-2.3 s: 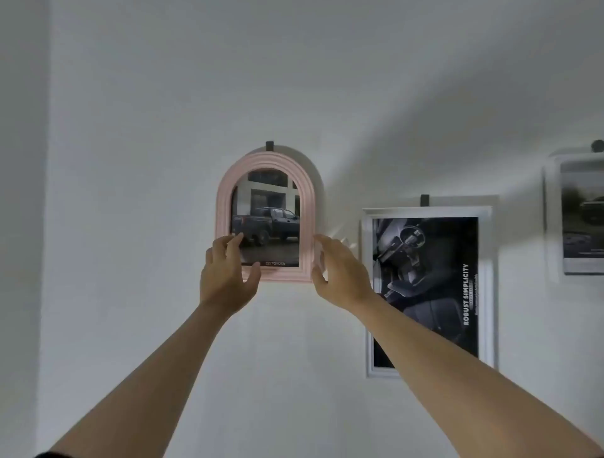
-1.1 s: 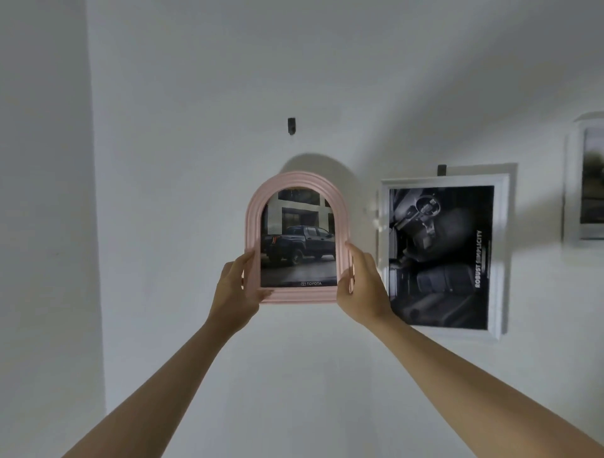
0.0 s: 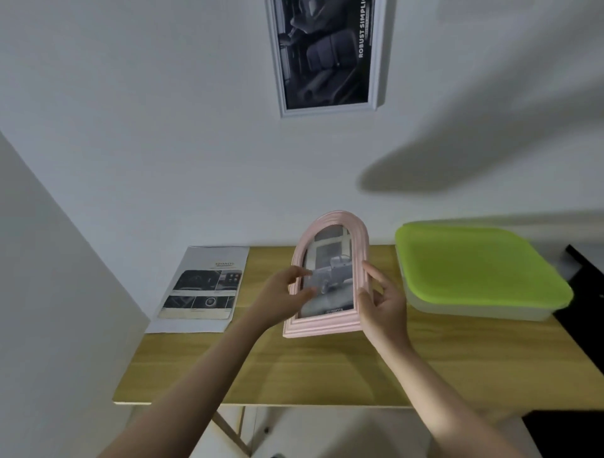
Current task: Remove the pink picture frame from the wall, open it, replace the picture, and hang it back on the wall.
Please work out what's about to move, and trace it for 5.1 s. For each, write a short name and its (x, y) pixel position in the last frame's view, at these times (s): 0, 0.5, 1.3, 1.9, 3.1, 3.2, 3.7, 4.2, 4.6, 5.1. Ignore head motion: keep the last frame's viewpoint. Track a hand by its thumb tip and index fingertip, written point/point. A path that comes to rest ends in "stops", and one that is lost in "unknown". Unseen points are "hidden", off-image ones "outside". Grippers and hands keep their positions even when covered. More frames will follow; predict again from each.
pink arched picture frame: (327, 276) (332, 289) (299, 304) (312, 332) (317, 342) (318, 341) (318, 342) (318, 345) (320, 351) (320, 350)
brown arched backing board: hidden hidden (301, 304) (312, 332) (317, 341) stops
arched dark pickup picture with stained white back: (327, 272) (331, 298) hidden hidden hidden hidden hidden hidden hidden hidden
left hand: (316, 285)/(312, 271) (341, 250)/(350, 247) (266, 274)/(270, 262) (283, 346)/(272, 310) (300, 390)/(280, 341) (300, 390)/(279, 341) (300, 393)/(278, 340) (299, 394)/(276, 342) (298, 399)/(277, 345) (300, 396)/(282, 347)
right hand: (362, 290)/(359, 262) (347, 314)/(338, 283) (329, 317)/(334, 292) (350, 331)/(360, 310) (322, 305)/(325, 293) (319, 304)/(320, 288) (310, 307)/(315, 292) (312, 305)/(314, 291) (314, 308)/(319, 295) (314, 304)/(316, 290)

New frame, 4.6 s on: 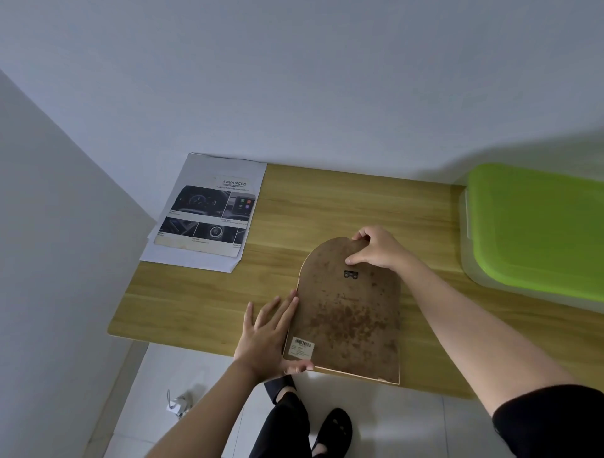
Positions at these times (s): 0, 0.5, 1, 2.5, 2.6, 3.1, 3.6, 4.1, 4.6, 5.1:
pink arched picture frame: (344, 313) (344, 310) (345, 307) (304, 272) stops
brown arched backing board: (345, 311) (346, 308) (341, 302) (430, 309) (439, 320) (422, 331) (422, 336) (410, 309) stops
left hand: (314, 367)/(294, 298) (317, 366)/(299, 301) (316, 360)/(292, 293) (405, 364)/(378, 290) (413, 373)/(386, 300) (393, 373)/(370, 315) (376, 356)/(364, 323) (282, 276)/(266, 246) (283, 277)/(275, 233) (284, 276)/(275, 233)
right hand: (344, 261)/(352, 242) (345, 257)/(350, 237) (365, 292)/(377, 272) (452, 326)/(470, 305) (461, 335)/(477, 314) (438, 346)/(454, 324) (433, 348)/(438, 321) (323, 279)/(332, 252) (313, 262)/(330, 231) (313, 269)/(331, 245)

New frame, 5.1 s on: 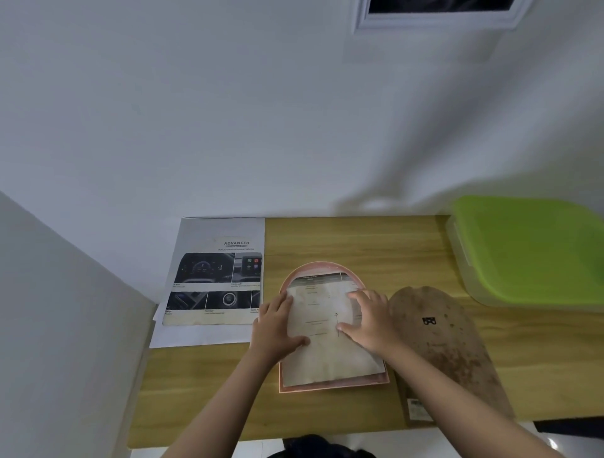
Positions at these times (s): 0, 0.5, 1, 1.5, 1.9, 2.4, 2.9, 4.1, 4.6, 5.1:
arched dark pickup picture with stained white back: (328, 329) (328, 329) (331, 327) (365, 320) (477, 371) (556, 378) (548, 364) hidden hidden hidden
left hand: (309, 336)/(290, 292) (309, 337)/(289, 292) (309, 336)/(291, 294) (338, 327)/(321, 301) (445, 367)/(436, 347) (533, 382)/(514, 356) (542, 372)/(516, 342) (196, 319)/(172, 309) (196, 315)/(163, 305) (198, 315)/(177, 301)
right hand: (337, 323)/(347, 295) (338, 324)/(346, 297) (359, 324)/(354, 307) (397, 321)/(397, 301) (514, 368)/(513, 348) (603, 386)/(601, 369) (588, 368)/(592, 350) (246, 302)/(246, 284) (236, 274)/(245, 243) (239, 274)/(236, 252)

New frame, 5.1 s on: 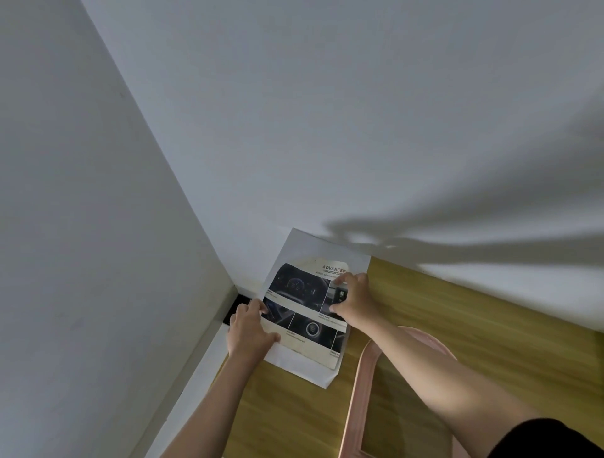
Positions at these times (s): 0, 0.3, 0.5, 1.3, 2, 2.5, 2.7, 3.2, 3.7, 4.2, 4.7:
brown arched backing board: outside outside outside outside outside outside outside outside outside (420, 442) (418, 434)
arched brochure picture with silver truck and dashboard: (306, 310) (317, 290) (354, 303) (406, 401) (404, 405) (380, 393) (380, 393) (380, 393) (380, 393) hidden hidden
left hand: (281, 334)/(266, 311) (281, 330)/(278, 311) (308, 344)/(310, 329) (366, 453)/(363, 419) outside/(414, 447) outside outside outside outside (383, 449)/(365, 414) (374, 450)/(365, 408)
right hand: (329, 307)/(334, 283) (344, 285)/(353, 262) (386, 295)/(396, 275) (435, 419)/(458, 382) (478, 441)/(492, 414) outside outside outside outside (459, 452)/(466, 421) (443, 450)/(461, 423)

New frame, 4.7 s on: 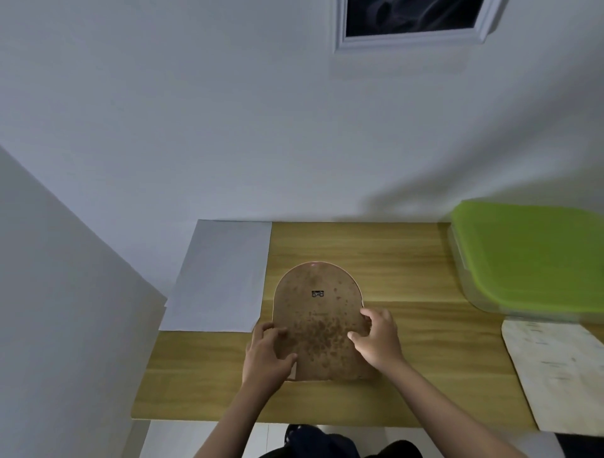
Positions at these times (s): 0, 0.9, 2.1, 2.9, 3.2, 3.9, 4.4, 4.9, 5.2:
pink arched picture frame: (321, 323) (321, 320) (324, 279) (309, 181) (283, 173) outside outside outside outside
brown arched backing board: (321, 323) (321, 320) (324, 279) hidden hidden hidden hidden hidden hidden
arched brochure picture with silver truck and dashboard: hidden hidden hidden hidden (287, 165) outside outside outside outside
left hand: (298, 352)/(287, 327) (293, 362)/(286, 326) (281, 317)/(280, 285) (311, 246)/(317, 214) (296, 216)/(288, 186) (135, 16)/outside outside outside outside
right hand: (349, 333)/(359, 312) (345, 357)/(360, 309) (341, 301)/(361, 258) (310, 170)/(326, 123) (335, 167)/(346, 117) outside outside outside outside

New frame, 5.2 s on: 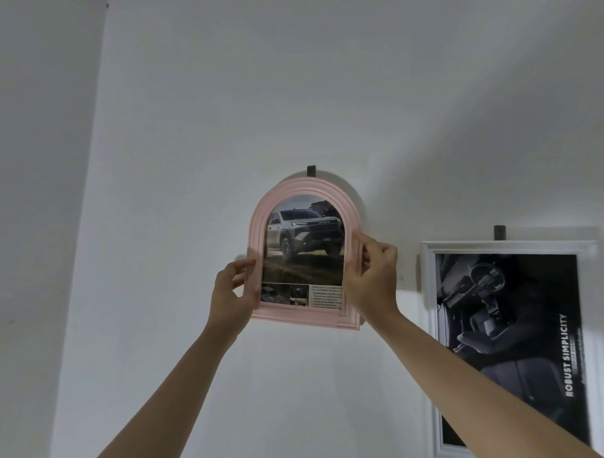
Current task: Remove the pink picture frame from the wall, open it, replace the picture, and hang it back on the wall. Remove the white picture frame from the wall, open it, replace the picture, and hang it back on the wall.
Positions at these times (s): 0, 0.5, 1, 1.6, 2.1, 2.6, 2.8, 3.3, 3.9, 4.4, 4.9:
white rectangular frame with car interior picture: (512, 349) (512, 349) (512, 349) (522, 354) (538, 403) outside outside outside outside outside outside
left hand: (260, 277)/(254, 261) (267, 273)/(256, 253) (403, 362)/(397, 330) (433, 378)/(441, 352) (426, 416)/(430, 388) outside outside outside outside outside outside
right hand: (349, 256)/(356, 230) (360, 269)/(366, 239) (516, 357)/(520, 318) (586, 386)/(586, 353) outside outside outside outside outside outside outside

